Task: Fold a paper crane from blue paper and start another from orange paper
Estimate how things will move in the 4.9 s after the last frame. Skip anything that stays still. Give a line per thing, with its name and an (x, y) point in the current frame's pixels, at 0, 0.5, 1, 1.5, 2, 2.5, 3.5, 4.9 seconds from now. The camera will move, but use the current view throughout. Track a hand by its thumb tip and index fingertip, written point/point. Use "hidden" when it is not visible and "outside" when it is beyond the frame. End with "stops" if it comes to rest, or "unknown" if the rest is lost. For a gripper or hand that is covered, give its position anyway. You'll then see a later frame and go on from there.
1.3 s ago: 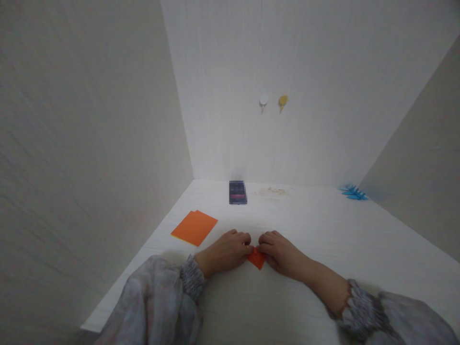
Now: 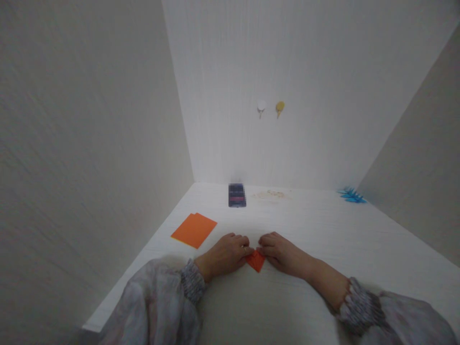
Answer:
left hand: (248, 258)/(252, 254) (250, 256)/(250, 254) (245, 256)/(248, 253) (244, 256)/(257, 253) (244, 255)/(256, 254) (243, 255)/(250, 254) (247, 269)/(256, 268) (252, 264)/(254, 245)
right hand: (265, 255)/(258, 258) (265, 254)/(260, 257) (268, 254)/(262, 257) (266, 256)/(259, 258) (265, 256)/(258, 258) (263, 258)/(263, 259) (260, 247)/(257, 249) (264, 253)/(262, 256)

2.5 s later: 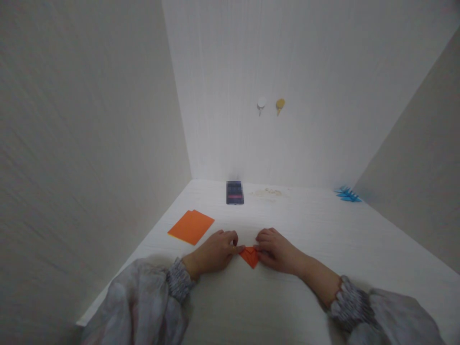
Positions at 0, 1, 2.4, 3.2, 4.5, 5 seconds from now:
folded orange paper: (250, 256) (252, 253) (250, 254) (253, 250) (253, 235) (250, 248)
left hand: (237, 251)/(244, 251) (240, 265)/(249, 265) (245, 261)/(249, 242) (249, 259)/(251, 243) (249, 236)/(250, 226) (252, 250)/(248, 220)
right hand: (257, 255)/(256, 256) (254, 244)/(252, 246) (258, 250)/(256, 253) (260, 239)/(257, 241) (259, 244)/(261, 252) (257, 244)/(254, 243)

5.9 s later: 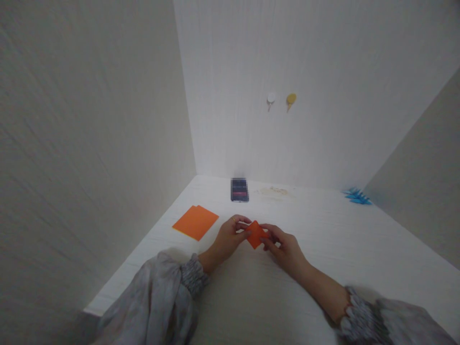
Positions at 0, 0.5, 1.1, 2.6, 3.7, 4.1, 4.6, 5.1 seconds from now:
left hand: (253, 232)/(250, 223) (252, 235)/(250, 226) (253, 241)/(250, 228) (255, 244)/(255, 227) (250, 240)/(255, 235) (254, 231)/(254, 222) (255, 233)/(255, 235) (254, 232)/(252, 235)
right hand: (263, 239)/(259, 228) (263, 240)/(259, 232) (263, 241)/(260, 232) (259, 246)/(254, 240) (264, 247)/(255, 242) (265, 244)/(255, 239) (263, 246)/(252, 242) (260, 252)/(252, 241)

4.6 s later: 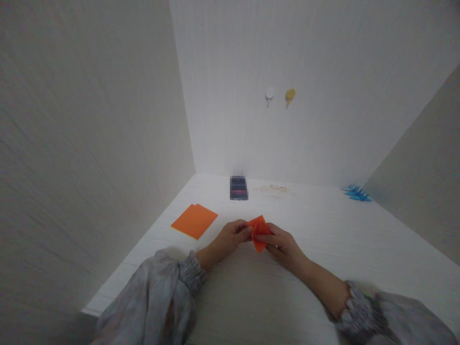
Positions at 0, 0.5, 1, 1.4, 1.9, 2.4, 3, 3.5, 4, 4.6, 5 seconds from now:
folded orange paper: (259, 232) (257, 231) (258, 228) (257, 229) (255, 227) (252, 225) (254, 225) (249, 219) (249, 219) (248, 220) (245, 216)
left hand: (255, 229)/(255, 232) (254, 229)/(252, 232) (257, 232)/(252, 233) (259, 233)/(257, 232) (257, 232)/(255, 229) (252, 229)/(252, 224) (254, 228)/(253, 224) (249, 224)/(248, 220) (250, 224)/(250, 218) (248, 224)/(246, 220) (245, 221)/(243, 217)
right hand: (263, 243)/(252, 238) (261, 249)/(252, 238) (256, 241)/(254, 236) (259, 240)/(257, 241) (260, 233)/(259, 236) (262, 229)/(267, 230) (256, 231)/(258, 239) (263, 227)/(261, 238) (259, 232)/(259, 236) (261, 230)/(259, 239) (265, 228)/(264, 236)

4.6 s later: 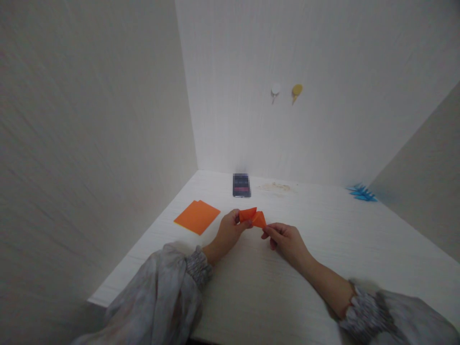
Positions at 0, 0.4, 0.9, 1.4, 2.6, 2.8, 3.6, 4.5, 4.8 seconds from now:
folded orange paper: (252, 218) (249, 213) (257, 221) (255, 219) (259, 233) (260, 233) (254, 223) (254, 228) (255, 229)
left hand: (252, 221)/(250, 217) (248, 218)/(246, 214) (256, 225)/(254, 221) (255, 223)/(254, 220) (262, 238)/(261, 237) (262, 234)/(260, 237) (255, 223)/(251, 228) (259, 230)/(259, 230) (258, 232)/(258, 231)
right hand: (265, 227)/(263, 236) (269, 226)/(267, 234) (260, 227)/(262, 238) (260, 231)/(262, 242) (263, 231)/(262, 235) (262, 229)/(262, 234) (267, 228)/(259, 227) (262, 231)/(262, 236) (263, 233)/(262, 237)

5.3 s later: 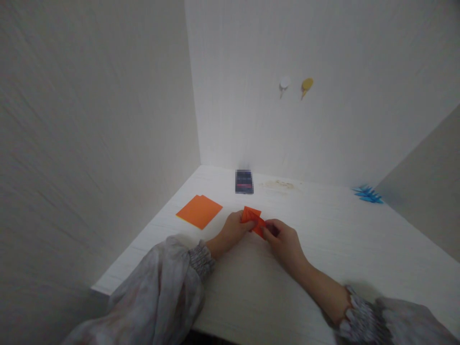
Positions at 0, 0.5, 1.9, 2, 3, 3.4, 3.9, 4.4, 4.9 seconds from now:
left hand: (255, 223)/(257, 224) (253, 220)/(255, 224) (260, 218)/(257, 227) (259, 217)/(256, 225) (254, 212)/(253, 221) (251, 209)/(249, 216) (256, 214)/(253, 212) stops
right hand: (263, 228)/(261, 228) (261, 233)/(256, 224) (263, 227)/(260, 239) (263, 227)/(260, 239) (257, 231)/(257, 243) (256, 232)/(257, 242) (268, 222)/(265, 226) (270, 222)/(267, 225) (273, 219)/(265, 227)

